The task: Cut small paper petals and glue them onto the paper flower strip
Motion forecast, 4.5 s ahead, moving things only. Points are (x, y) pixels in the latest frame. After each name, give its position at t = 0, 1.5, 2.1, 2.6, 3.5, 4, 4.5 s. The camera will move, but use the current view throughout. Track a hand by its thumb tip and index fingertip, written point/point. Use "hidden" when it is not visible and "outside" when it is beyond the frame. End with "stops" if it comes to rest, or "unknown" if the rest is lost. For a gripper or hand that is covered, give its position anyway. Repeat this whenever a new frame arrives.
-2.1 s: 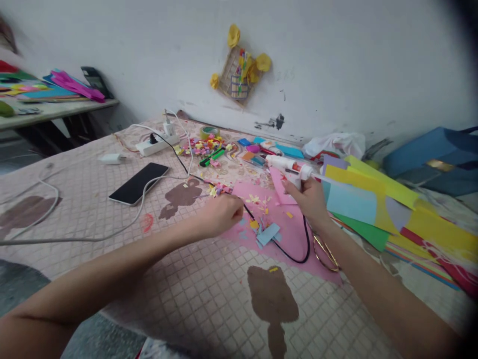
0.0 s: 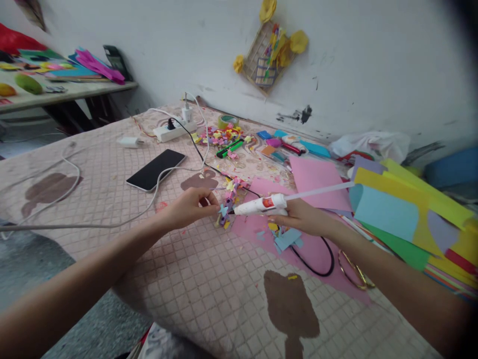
white hot glue gun: (266, 204) (294, 195) (307, 197) (307, 196) (314, 198) stops
small blue paper petal: (261, 235) (261, 235) (261, 235) (261, 235) (262, 236) (265, 248) (263, 255)
left hand: (220, 208)/(216, 212) (224, 208)/(223, 210) (227, 210)/(226, 213) (226, 209)/(225, 211) (262, 234)/(258, 235) (259, 246)/(261, 246) (264, 265)/(266, 256)
right hand: (268, 219)/(264, 216) (289, 211)/(288, 213) (300, 213)/(295, 212) (300, 212)/(296, 212) (305, 212)/(305, 219) stops

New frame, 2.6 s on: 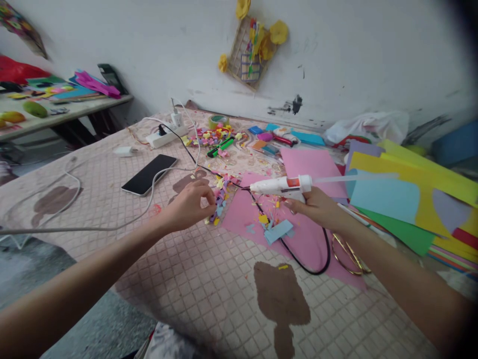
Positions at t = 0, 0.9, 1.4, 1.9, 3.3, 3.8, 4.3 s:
white hot glue gun: (287, 185) (292, 186) (294, 185) (295, 185) (294, 199) (293, 191) (281, 163)
small blue paper petal: (250, 228) (252, 229) (251, 240) (248, 246) (234, 201) stops
left hand: (214, 205)/(213, 207) (250, 228)/(247, 229) (244, 238)/(246, 238) (246, 255)/(249, 247) (235, 201)/(231, 197) stops
right hand: (284, 202)/(283, 203) (288, 202)/(292, 208) (289, 201)/(290, 206) (290, 201)/(291, 209) (286, 214)/(282, 212) (286, 205)/(278, 201) (282, 177)/(282, 170)

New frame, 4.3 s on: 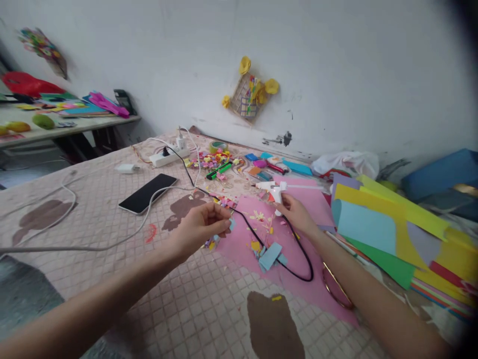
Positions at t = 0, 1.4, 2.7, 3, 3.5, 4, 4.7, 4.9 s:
small blue paper petal: (232, 224) (238, 221) (233, 225) (225, 229) (219, 233) stops
left hand: (233, 224)/(229, 221) (238, 222)/(235, 215) (219, 222)/(215, 226) (212, 227)/(207, 232) (209, 234)/(207, 239) stops
right hand: (276, 203)/(275, 196) (248, 229)/(245, 234) (238, 230)/(241, 235) (229, 233)/(234, 238) (224, 238)/(228, 243) (219, 238)/(223, 243) stops

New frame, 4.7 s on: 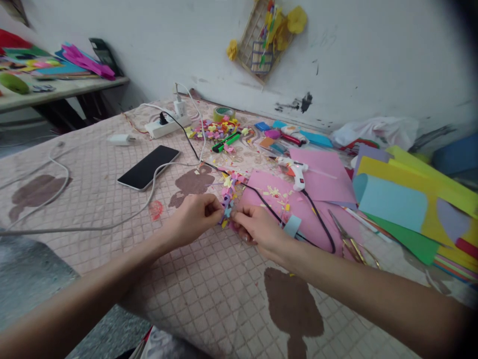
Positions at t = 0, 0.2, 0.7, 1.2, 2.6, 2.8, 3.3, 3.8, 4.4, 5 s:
left hand: (222, 213)/(220, 218) (222, 213)/(220, 218) (222, 213)/(220, 218) (221, 214)/(219, 219) (220, 213)/(217, 218) (220, 213)/(216, 218) (216, 210)/(209, 218) (200, 209)/(191, 218) (307, 334)/(312, 340) (324, 322)/(308, 312)
right hand: (231, 215)/(236, 222) (230, 215)/(234, 222) (229, 214)/(233, 221) (229, 214)/(234, 221) (230, 211)/(233, 220) (245, 211)/(244, 222) (268, 227)/(268, 239) (289, 243)/(286, 248) (325, 235)/(320, 240) (308, 232)/(294, 219)

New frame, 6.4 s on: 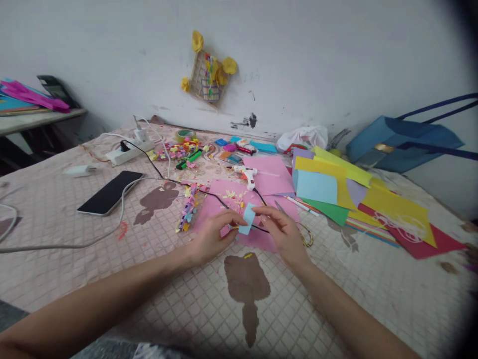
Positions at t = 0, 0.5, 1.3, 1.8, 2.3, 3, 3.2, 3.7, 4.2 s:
gold-handled scissors: (299, 228) (299, 228) (292, 225) (296, 212) (261, 217) (263, 216) (257, 221) (261, 220) (263, 216)
light blue paper rectangle: (247, 219) (246, 224) (240, 224) (239, 224) (242, 231) (242, 230) (242, 232) (244, 227) (246, 231)
left hand: (236, 230)/(247, 227) (241, 224)/(243, 216) (240, 222)/(234, 227) (240, 220)/(233, 226) (242, 225)/(237, 234) (243, 227)/(236, 235) (243, 226)/(237, 235) (235, 234)/(246, 231) (246, 233)/(241, 239)
right hand: (262, 218)/(254, 210) (259, 221)/(250, 216) (288, 224)/(300, 229) (296, 212)/(298, 222) (253, 233)/(260, 229) (252, 229)/(257, 230) (248, 235)/(254, 232) (252, 228)/(255, 231) (250, 232)/(257, 228)

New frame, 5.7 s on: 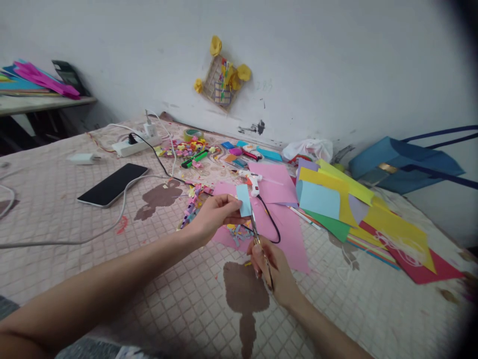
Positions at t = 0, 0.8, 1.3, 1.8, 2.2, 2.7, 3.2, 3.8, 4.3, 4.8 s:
light blue paper rectangle: (243, 200) (243, 199) (244, 200) (244, 199) (243, 200) (246, 203) (249, 208) stops

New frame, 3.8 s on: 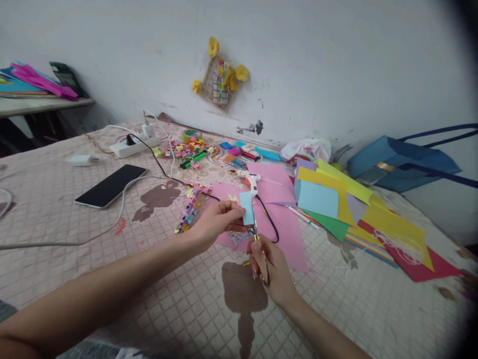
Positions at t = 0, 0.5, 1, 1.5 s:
light blue paper rectangle: (247, 208) (246, 209) (244, 208) (249, 218)
left hand: (249, 210)/(242, 217) (248, 210)/(243, 217) (246, 210)/(240, 216) (252, 220)/(244, 226)

